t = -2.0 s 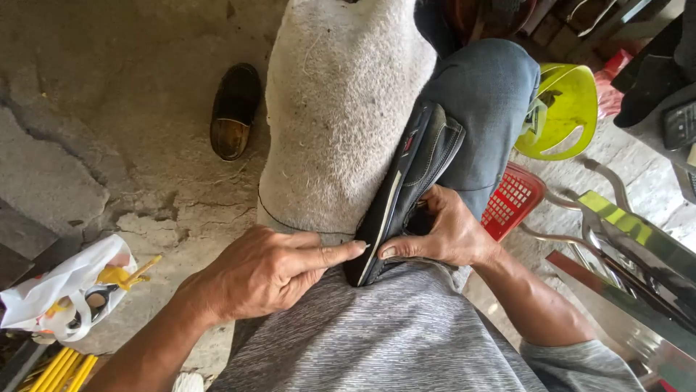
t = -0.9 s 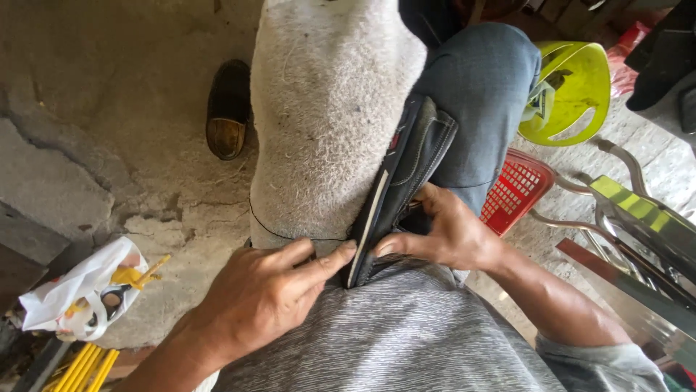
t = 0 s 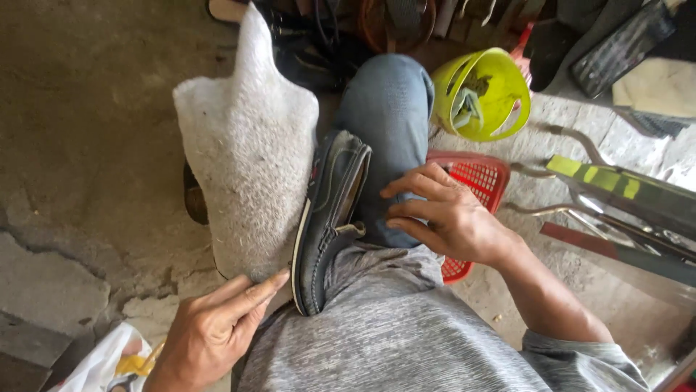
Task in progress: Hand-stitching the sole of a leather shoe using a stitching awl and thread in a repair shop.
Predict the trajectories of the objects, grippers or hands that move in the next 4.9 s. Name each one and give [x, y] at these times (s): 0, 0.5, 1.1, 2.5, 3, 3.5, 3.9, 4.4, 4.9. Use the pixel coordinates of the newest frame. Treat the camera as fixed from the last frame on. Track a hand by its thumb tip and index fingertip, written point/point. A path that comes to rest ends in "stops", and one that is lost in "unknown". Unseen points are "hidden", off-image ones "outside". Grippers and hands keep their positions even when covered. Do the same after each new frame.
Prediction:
dark leather loafer with white sole trim: [329, 220] [329, 220] [329, 220] [322, 210] [321, 211] [318, 216] [316, 214] [324, 214] [324, 214]
black stitching thread: [375, 216] [383, 198] [376, 195] hidden [241, 263] [243, 266] [245, 268] stops
left hand: [264, 300]/[282, 271] [267, 299]/[285, 273] [265, 301]/[280, 274] [263, 269]/[276, 255] [262, 272]/[275, 252] [270, 278]/[273, 259] [254, 287]/[209, 271] [221, 289]/[232, 302] [235, 267]/[238, 246]
right hand: [394, 224]/[388, 215] [421, 144]/[418, 153] [399, 177]/[385, 173] [325, 223]/[315, 239] [328, 224]/[323, 242] [339, 218]/[324, 220] [329, 216]/[320, 216] [400, 170]/[414, 171] [366, 203]/[367, 157]

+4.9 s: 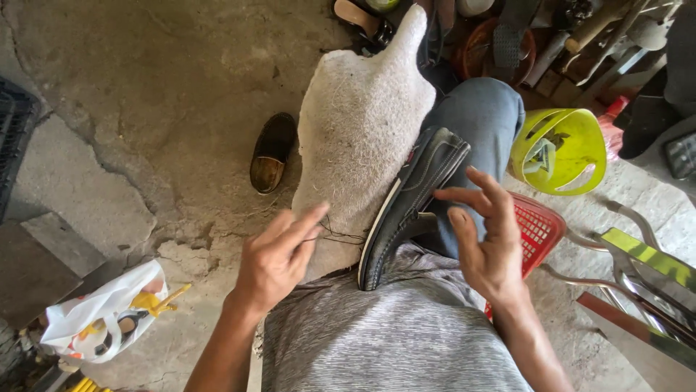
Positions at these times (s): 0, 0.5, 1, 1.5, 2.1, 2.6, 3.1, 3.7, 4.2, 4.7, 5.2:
dark leather loafer with white sole trim: [411, 205] [411, 205] [411, 205] [411, 205] [414, 202] [410, 207] [410, 207] [410, 202] [419, 207] [435, 222] [436, 225]
stitching awl: hidden [300, 298] [303, 285] [299, 283] [249, 286] [199, 289] [317, 256] [339, 273] [344, 282] [385, 272] [440, 305]
black stitching thread: [337, 236] [335, 263] [344, 262] [337, 261] [326, 284] [314, 252] [358, 246] [333, 234] [333, 241] [343, 247] [372, 253]
left hand: [310, 234]/[324, 214] [322, 306]/[312, 313] [320, 291]/[305, 298] [321, 285]/[306, 297] [267, 340]/[233, 370] [227, 287]/[232, 285] [356, 263]/[348, 266] [372, 268]/[349, 284] [373, 276]/[357, 296] [423, 269]/[411, 260] [451, 264]/[465, 253]
right hand: [456, 209]/[472, 167] [498, 193]/[506, 182] [490, 196]/[494, 184] [534, 193]/[551, 174] [354, 287]/[369, 239] [446, 243]/[446, 209] [621, 145]/[599, 139] [387, 213]/[388, 220] [411, 222]/[412, 221] [464, 227]/[454, 223] [465, 230]/[451, 226]

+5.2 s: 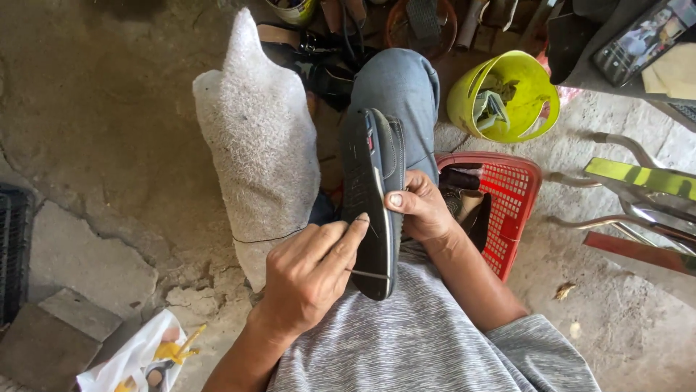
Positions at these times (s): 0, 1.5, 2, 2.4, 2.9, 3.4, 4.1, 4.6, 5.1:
dark leather loafer with white sole trim: [373, 203] [341, 187] [342, 186] [341, 176] [358, 196] [377, 194] [380, 196] [379, 196] [348, 185]
stitching awl: [353, 272] [294, 273] [316, 280] [321, 262] [326, 281] [391, 304] [393, 263] [392, 261] [323, 251]
black stitching thread: [272, 238] [381, 179] [357, 174] [378, 171] [279, 258] [279, 258] [279, 258] [279, 258] hidden
left hand: [358, 231]/[365, 217] [303, 260]/[316, 237] [311, 254]/[329, 245] [316, 237]/[332, 227] [336, 257]/[333, 224] [401, 276]/[409, 240] [373, 284]/[397, 263] [373, 281]/[400, 258] [303, 275]/[326, 244]
right hand: [388, 198]/[379, 198] [461, 152]/[434, 161] [426, 117]/[430, 120] [432, 107]/[439, 109] [397, 228]/[378, 210] [441, 219]/[375, 216] [445, 223]/[357, 217] [444, 228]/[356, 217] [357, 238]/[357, 186]

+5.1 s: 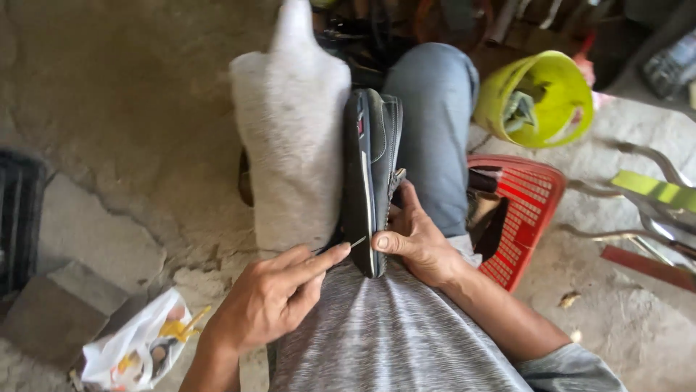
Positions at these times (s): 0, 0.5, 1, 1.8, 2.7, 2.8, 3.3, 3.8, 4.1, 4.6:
dark leather loafer with white sole trim: [372, 183] [373, 170] [375, 161] [355, 192] [355, 192] [355, 192] [358, 190] [365, 198] [370, 199] [372, 202]
stitching awl: [343, 252] [330, 238] [311, 243] [282, 249] [294, 257] [294, 257] [288, 250] [290, 254] hidden hidden
black stitching thread: hidden hidden hidden hidden [402, 195] [393, 190] [350, 204] [318, 214] stops
left hand: [319, 275]/[346, 245] [323, 255]/[346, 226] [322, 248]/[342, 219] [286, 260]/[294, 236] [294, 266]/[307, 240] [291, 265]/[307, 239] [280, 257]/[302, 237] [284, 261]/[303, 237] [286, 265]/[307, 238] [290, 273]/[311, 245]
right hand: [380, 241]/[379, 183] [364, 228]/[374, 180] [357, 222]/[371, 171] [448, 188]/[439, 168] [438, 195]/[426, 201] [446, 178]/[432, 191] [362, 201]/[403, 212] [374, 227]/[359, 242] [384, 225]/[360, 231] [386, 221]/[368, 241]

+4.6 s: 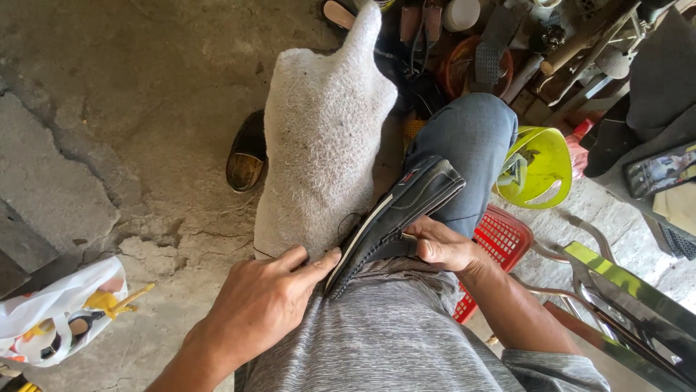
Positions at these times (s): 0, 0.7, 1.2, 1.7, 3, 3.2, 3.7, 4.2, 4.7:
stitching awl: hidden hidden hidden [244, 262] [308, 293] [297, 324] [251, 271] [311, 267] [344, 270]
black stitching thread: [347, 221] [339, 229] [323, 265] [299, 255] [297, 258] [336, 283] [315, 258] [330, 259] [457, 211]
left hand: [309, 278]/[337, 254] [309, 271]/[322, 245] [325, 271]/[278, 271] [270, 283]/[245, 278] [341, 300]/[317, 315] [329, 321]/[297, 341] [291, 266]/[279, 278] [301, 257]/[319, 254] [350, 260]/[361, 256]
right hand: [425, 250]/[385, 260] [392, 230]/[401, 230] [394, 231]/[409, 234] [505, 243]/[507, 241] [379, 217]/[378, 209] [378, 216]/[382, 214] [419, 240]/[412, 215] [473, 220]/[452, 210] [511, 198]/[493, 185]

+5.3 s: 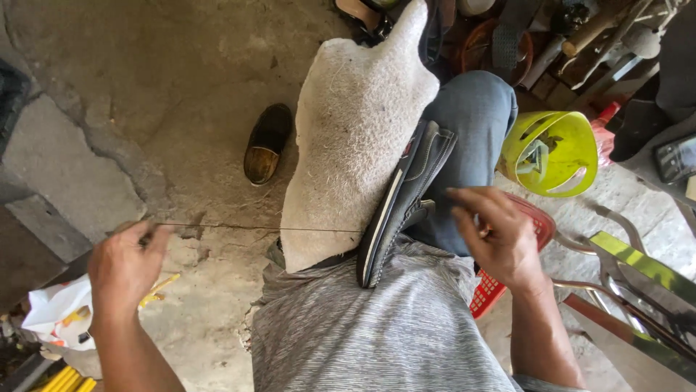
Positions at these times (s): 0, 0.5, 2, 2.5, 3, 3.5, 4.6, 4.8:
dark leather loafer with white sole trim: [403, 201] [403, 201] [397, 192] [407, 139] [431, 155] [429, 161] stops
stitching awl: [147, 236] [329, 261] hidden [367, 256] [433, 263] hidden [395, 243] [404, 240]
black stitching thread: [261, 228] [282, 207] [306, 227] stops
left hand: [169, 228]/[162, 231] [344, 254]/[345, 223] [376, 260]/[371, 226] [400, 246]/[388, 195] [446, 258]/[441, 204] [404, 236]/[418, 204] [379, 260]/[402, 242] [387, 255]/[409, 237]
right hand: [459, 213]/[453, 194] [467, 194]/[473, 208] [534, 206]/[516, 229] [451, 248]/[437, 186] [460, 225]/[417, 185] [492, 233]/[431, 190] [442, 244]/[414, 178] [455, 236]/[411, 184]

